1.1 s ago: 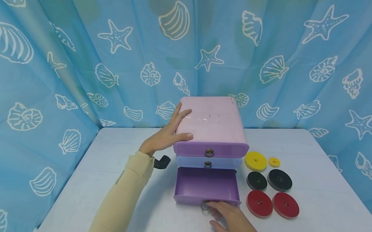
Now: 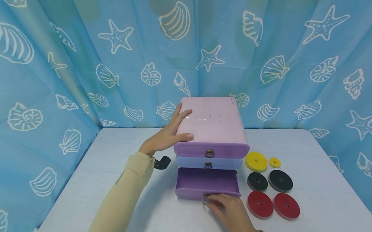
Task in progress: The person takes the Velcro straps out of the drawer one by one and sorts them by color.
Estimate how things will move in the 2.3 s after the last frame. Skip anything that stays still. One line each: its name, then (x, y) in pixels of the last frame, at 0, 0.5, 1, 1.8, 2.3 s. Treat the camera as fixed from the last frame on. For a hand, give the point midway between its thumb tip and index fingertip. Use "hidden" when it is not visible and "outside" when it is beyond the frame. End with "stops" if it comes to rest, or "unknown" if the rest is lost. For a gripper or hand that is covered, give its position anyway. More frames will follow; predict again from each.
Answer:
purple plastic drawer: (208, 194) (208, 189) (208, 182) (207, 176) (207, 174)
right hand: (208, 200) (209, 192) (209, 185) (210, 180) (210, 178)

